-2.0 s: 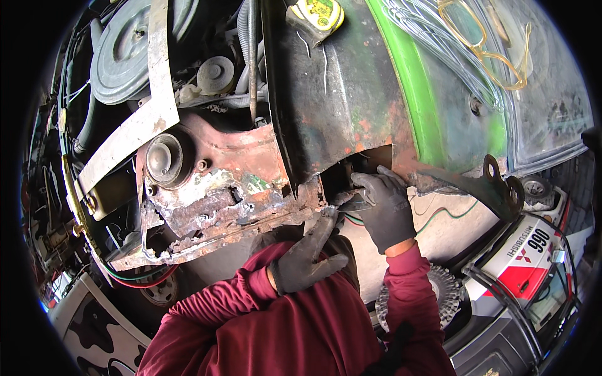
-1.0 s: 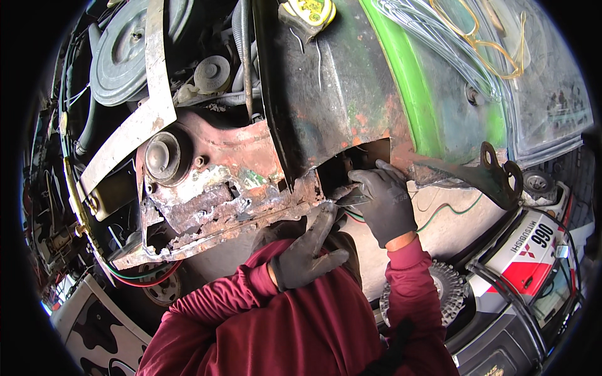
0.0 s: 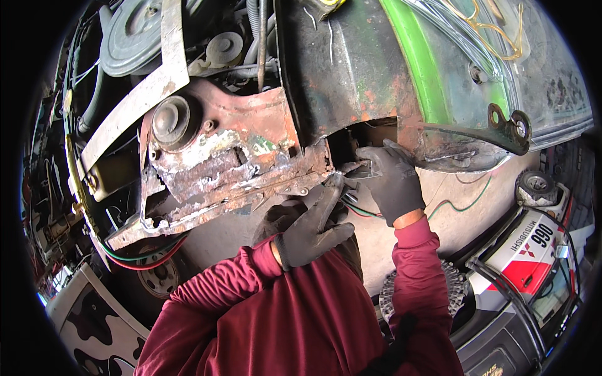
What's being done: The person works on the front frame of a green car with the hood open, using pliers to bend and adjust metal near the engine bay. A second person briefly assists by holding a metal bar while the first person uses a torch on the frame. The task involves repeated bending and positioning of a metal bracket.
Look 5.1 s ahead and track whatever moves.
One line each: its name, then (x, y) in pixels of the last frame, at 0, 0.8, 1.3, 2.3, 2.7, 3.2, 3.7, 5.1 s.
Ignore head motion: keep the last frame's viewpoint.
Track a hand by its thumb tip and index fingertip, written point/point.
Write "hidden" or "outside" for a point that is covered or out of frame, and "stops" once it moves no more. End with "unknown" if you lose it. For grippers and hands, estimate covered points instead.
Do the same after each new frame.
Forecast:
small sheet metal patch: (357, 171) (356, 155) (350, 136) (350, 139) (353, 133) (356, 153) (360, 167) (355, 177)
left hand: (348, 234)/(335, 184) (310, 230)/(302, 206) (326, 255)/(316, 234) (364, 185)/(342, 156) (357, 160)/(346, 152) (354, 161)/(343, 159) (356, 176)/(343, 174) (337, 179)/(343, 180)
right hand: (366, 174)/(362, 150) (366, 160)/(366, 139) (364, 141)/(357, 118) (366, 139)/(364, 116) (366, 143)/(363, 121) (368, 161)/(363, 138) (377, 169)/(379, 146) (372, 174)/(371, 156)

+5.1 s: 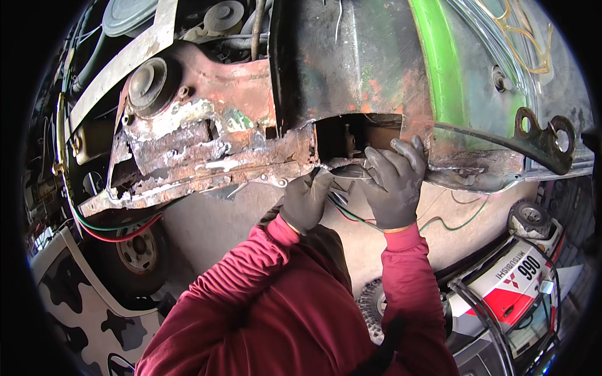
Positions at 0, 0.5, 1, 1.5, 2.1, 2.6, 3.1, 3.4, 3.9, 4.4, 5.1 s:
small sheet metal patch: (346, 172) (348, 152) (348, 148) (351, 146) (347, 151) (350, 151) (352, 152) (357, 149) (360, 146) (355, 151) (351, 164)
left hand: (326, 171)/(333, 174) (325, 154)/(328, 150) (325, 148)/(332, 150) (330, 150)/(328, 148) (326, 153)/(328, 153) (330, 155)/(323, 152) (330, 155)/(328, 160) (333, 154)/(331, 153) (339, 155)/(334, 148) (334, 157)/(333, 154) (326, 165)/(327, 162)
right hand: (366, 173)/(368, 151) (364, 160)/(371, 143) (360, 156)/(372, 141) (363, 155)/(374, 142) (362, 159)/(372, 143) (365, 161)/(372, 144) (364, 160)/(374, 143) (368, 157)/(375, 142) (369, 155)/(377, 141) (365, 160)/(374, 142) (369, 169)/(370, 148)

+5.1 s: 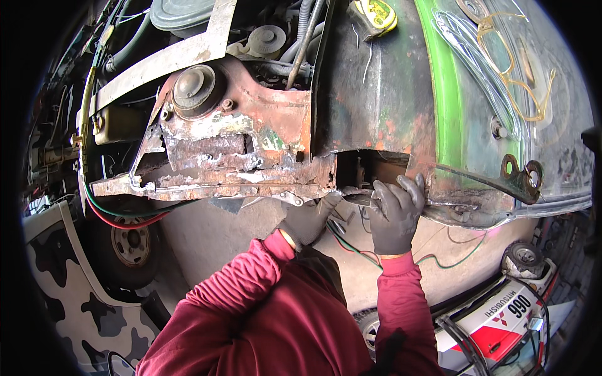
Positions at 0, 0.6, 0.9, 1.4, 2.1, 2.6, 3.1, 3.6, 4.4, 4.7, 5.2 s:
small sheet metal patch: (357, 197) (355, 203) (355, 206) (358, 215) (361, 226) (360, 229) (359, 226) (363, 193) (363, 160) (367, 156) (365, 155)
left hand: (335, 195)/(334, 193) (333, 204)/(337, 197) (334, 205)/(333, 204) (334, 209)/(334, 205) (329, 219)/(332, 204) (329, 223)/(333, 205) (331, 220)/(333, 201) (339, 195)/(336, 198) (320, 257)/(321, 245) (313, 267)/(312, 255) (320, 266)/(319, 253)
right hand: (373, 203)/(377, 185) (373, 200)/(375, 185) (373, 202)/(375, 188) (365, 222)/(389, 190) (374, 220)/(384, 191) (377, 219)/(384, 194) (378, 214)/(383, 192) (374, 200)/(387, 183) (370, 178)/(395, 165) (372, 174)/(398, 158) (371, 175)/(396, 159)

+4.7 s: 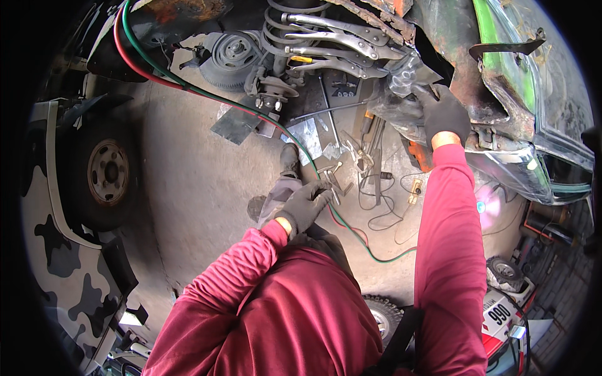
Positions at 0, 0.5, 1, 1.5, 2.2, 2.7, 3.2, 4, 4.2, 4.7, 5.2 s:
small sheet metal patch: (410, 77) (411, 75) (412, 83) (417, 83) stops
left hand: (331, 195)/(328, 186) (344, 188)/(341, 178) (374, 135)/(373, 129) (394, 99)/(391, 100) (391, 94)/(386, 109) (389, 95)/(388, 111) (378, 101)/(381, 121) (378, 109)/(375, 117) (381, 102)/(379, 118) (389, 96)/(384, 114) (388, 98)/(386, 114)
right hand: (416, 90)/(435, 88) (415, 90)/(434, 88) (412, 93)/(427, 97) (406, 100)/(421, 103) (406, 112)/(421, 106) (412, 115)/(422, 106) (414, 119)/(422, 107) (412, 112)/(424, 105) (413, 111)/(424, 105) (415, 117)/(423, 106) (412, 118)/(424, 109)

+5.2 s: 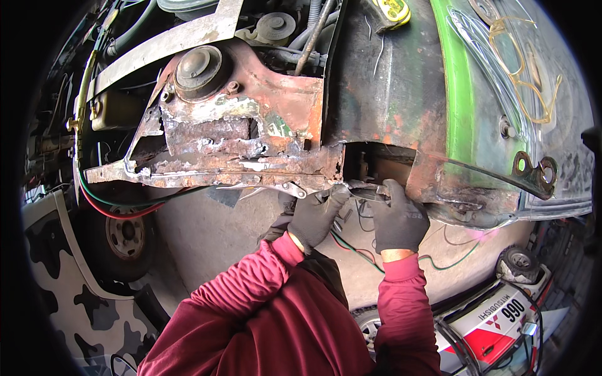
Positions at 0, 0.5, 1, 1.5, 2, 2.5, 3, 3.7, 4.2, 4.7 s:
small sheet metal patch: (364, 192) (364, 191) (364, 191) (362, 189) (362, 185) (361, 186) (362, 183) (353, 179) (358, 186) (362, 192)
left hand: (343, 191)/(347, 198) (343, 190)/(347, 199) (344, 190)/(348, 199) (349, 200)/(350, 198) (350, 216)/(347, 202) (350, 203)/(349, 188) (357, 184)/(344, 171) (344, 227)/(345, 209) (359, 165)/(380, 147) (355, 169)/(391, 159)
right hand: (375, 197)/(389, 183) (377, 198)/(389, 184) (379, 197)/(389, 183) (376, 193)/(388, 181) (373, 183)/(387, 181) (370, 178)/(390, 177) (371, 180)/(391, 176) (361, 281)/(371, 271) (339, 300)/(344, 297) (351, 239)/(352, 238)

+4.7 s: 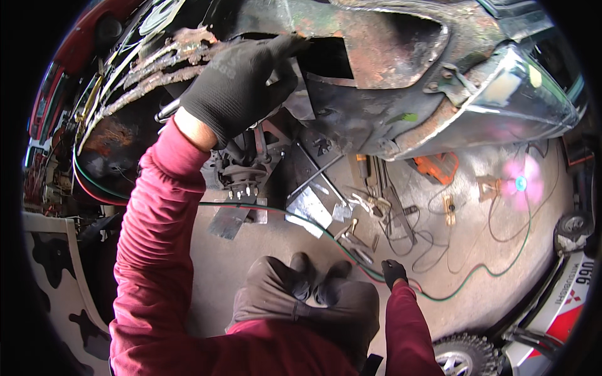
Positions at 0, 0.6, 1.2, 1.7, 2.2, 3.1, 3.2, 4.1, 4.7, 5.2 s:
small sheet metal patch: (297, 94) (292, 98) (291, 94) (301, 88) (296, 101) (273, 94) stops
locking C-clamp pliers: (371, 205) (371, 205) (368, 205) (370, 220) (395, 291) hidden hidden hidden hidden hidden
left hand: (282, 77)/(307, 44) (296, 79)/(296, 32) (292, 81)/(295, 35) (290, 67)/(307, 39) (301, 99)/(314, 37) (355, 218)/(381, 231) (351, 211)/(380, 224) (336, 184)/(364, 187) (329, 161)/(350, 160) (323, 164)/(341, 166)
right hand: (382, 263)/(384, 264) (378, 233)/(381, 217) (379, 213)/(381, 209) (406, 202)/(409, 203) (427, 222)/(425, 221) (411, 317)/(416, 296) (412, 326)/(409, 313) (433, 232)/(447, 151) (460, 133)/(420, 65) (424, 98)/(404, 68)

